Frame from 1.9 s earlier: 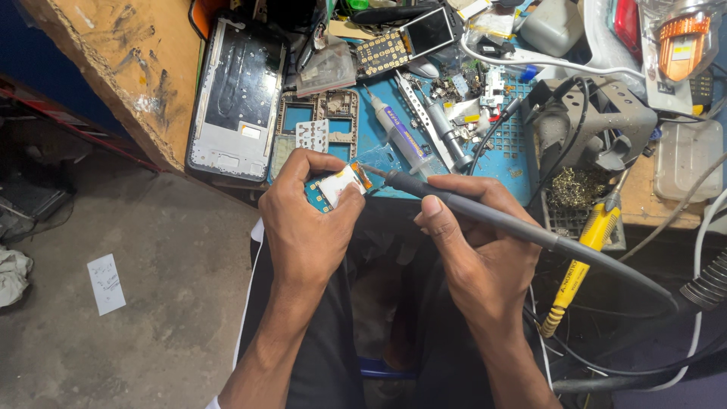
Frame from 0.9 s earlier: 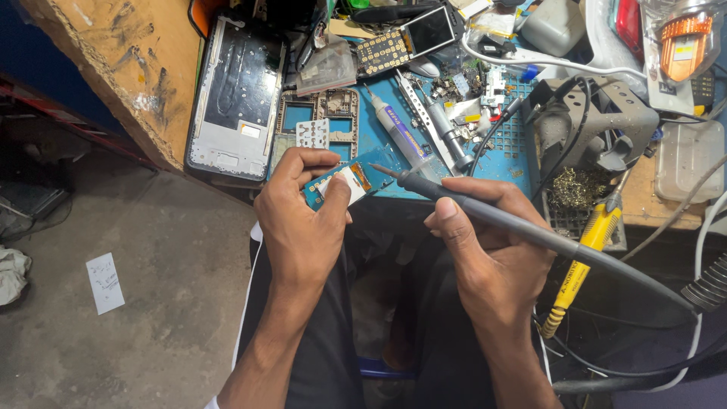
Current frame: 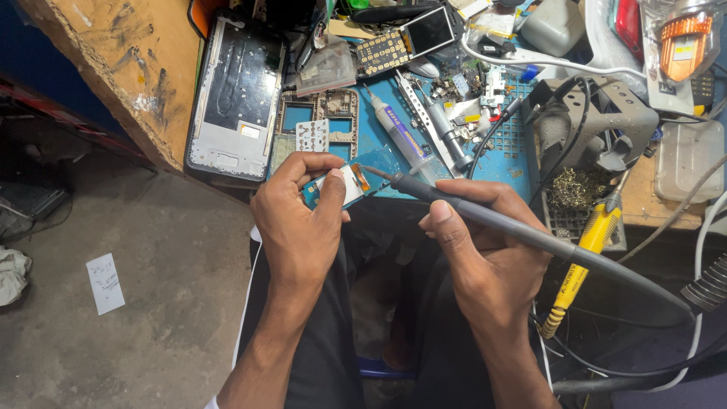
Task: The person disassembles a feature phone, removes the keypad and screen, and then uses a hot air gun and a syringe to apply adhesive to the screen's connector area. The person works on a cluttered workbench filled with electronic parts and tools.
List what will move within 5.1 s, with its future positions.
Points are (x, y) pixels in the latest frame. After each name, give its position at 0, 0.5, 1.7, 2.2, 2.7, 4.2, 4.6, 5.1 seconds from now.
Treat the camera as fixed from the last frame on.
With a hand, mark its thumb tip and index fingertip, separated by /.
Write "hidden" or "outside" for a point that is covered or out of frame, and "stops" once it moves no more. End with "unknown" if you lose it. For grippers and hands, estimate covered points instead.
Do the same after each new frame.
dark gray soldering iron: (483, 214) (475, 214) (479, 221) (485, 228) (488, 232) (473, 218) (471, 217) (488, 232)
right hand: (437, 205)/(446, 186) (430, 204)/(439, 185) (433, 210)/(441, 192) (436, 217)/(447, 198) (442, 223)/(451, 203) (428, 208)/(437, 189) (428, 208)/(436, 189) (440, 221)/(448, 201)

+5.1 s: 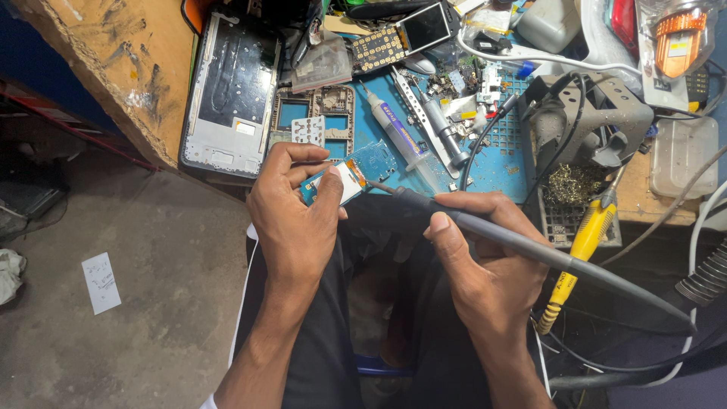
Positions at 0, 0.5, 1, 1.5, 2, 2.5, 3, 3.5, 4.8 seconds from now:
dark gray soldering iron: (486, 229) (468, 215) (468, 217) (465, 215) (465, 218) (471, 222) (466, 221) (489, 222) (617, 196)
right hand: (438, 218)/(446, 199) (425, 205)/(434, 186) (427, 204)/(434, 186) (421, 205)/(430, 183) (421, 208)/(430, 188) (428, 208)/(435, 190) (422, 209)/(432, 189) (447, 208)/(458, 188) (600, 205)/(633, 198)

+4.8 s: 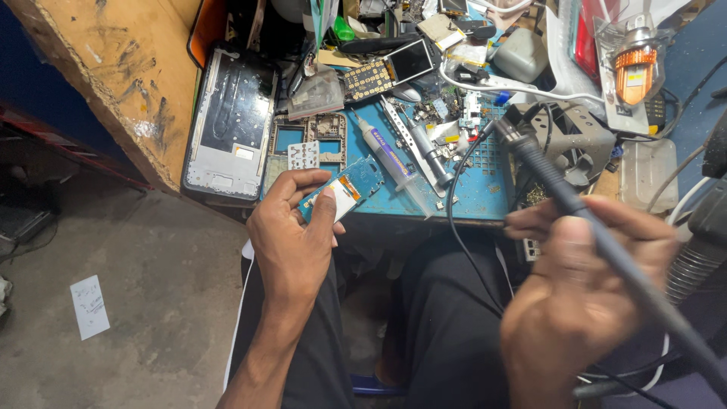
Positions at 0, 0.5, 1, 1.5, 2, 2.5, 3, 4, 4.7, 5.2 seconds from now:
dark gray soldering iron: (579, 214) (706, 248) (657, 243) (643, 225) (649, 214) (636, 220) (616, 225) (606, 220) stops
right hand: (565, 222)/(593, 215) (695, 272)/(704, 255) (642, 223)/(671, 241) (640, 215)/(641, 203) (639, 204)/(644, 213) (627, 209)/(625, 209) (616, 227)/(627, 207) (594, 265)/(655, 237) (459, 224)/(459, 213) (410, 188)/(414, 163)

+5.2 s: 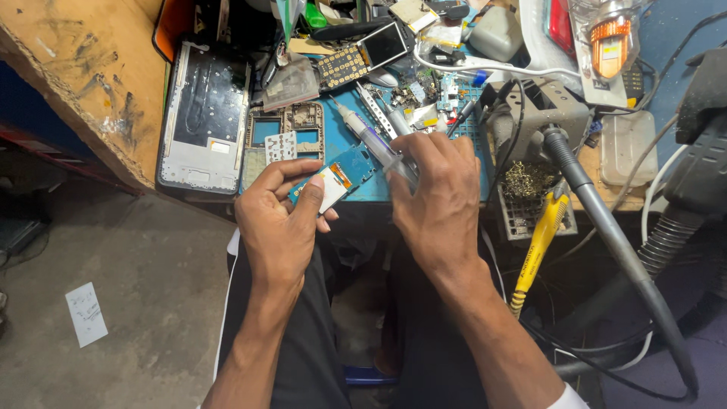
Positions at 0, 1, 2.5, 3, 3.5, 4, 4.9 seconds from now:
syringe with purple label: (375, 144) (359, 160) (406, 193) (407, 214) (408, 209) stops
right hand: (393, 174)/(395, 149) (407, 204)/(385, 178) (493, 214)/(423, 187) (498, 236)/(429, 208) (498, 235)/(431, 198) (500, 229)/(429, 199) (498, 228)/(426, 201)

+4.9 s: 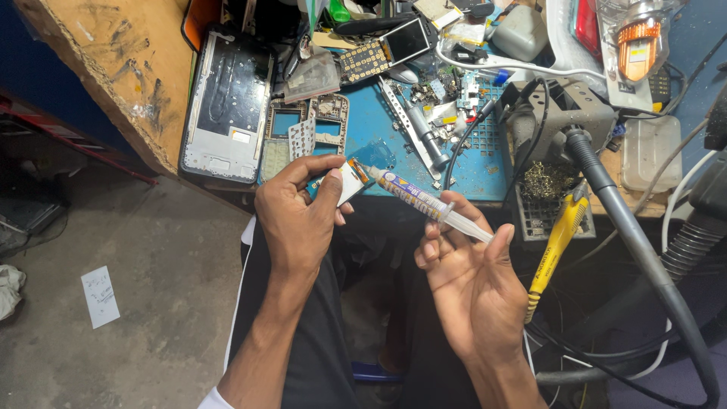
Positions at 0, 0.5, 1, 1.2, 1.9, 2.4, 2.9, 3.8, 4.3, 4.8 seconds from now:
syringe with purple label: (426, 203) (426, 204) (425, 205) (425, 206) (426, 207) (425, 209) (425, 211) (425, 215) stops
right hand: (517, 224)/(444, 196) (515, 227)/(444, 198) (514, 229)/(443, 200) (514, 231)/(444, 202) (515, 233)/(445, 203) (514, 236)/(442, 205) (516, 238)/(444, 206) (516, 245)/(446, 212) (515, 250)/(446, 215) (516, 255)/(447, 219)

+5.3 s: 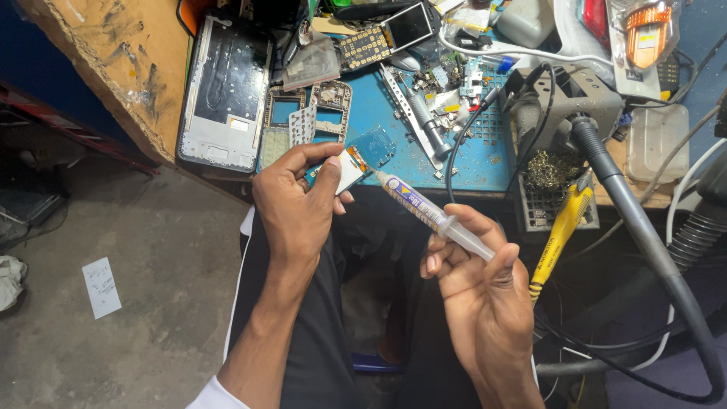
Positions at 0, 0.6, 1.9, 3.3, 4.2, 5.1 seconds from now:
syringe with purple label: (431, 214) (432, 217) (451, 98) (461, 139) (460, 104) (460, 104)
right hand: (521, 248)/(448, 212) (522, 253)/(449, 217) (427, 172)/(434, 113) (425, 209)/(450, 152) (465, 198)/(491, 157) (577, 164)/(615, 132)

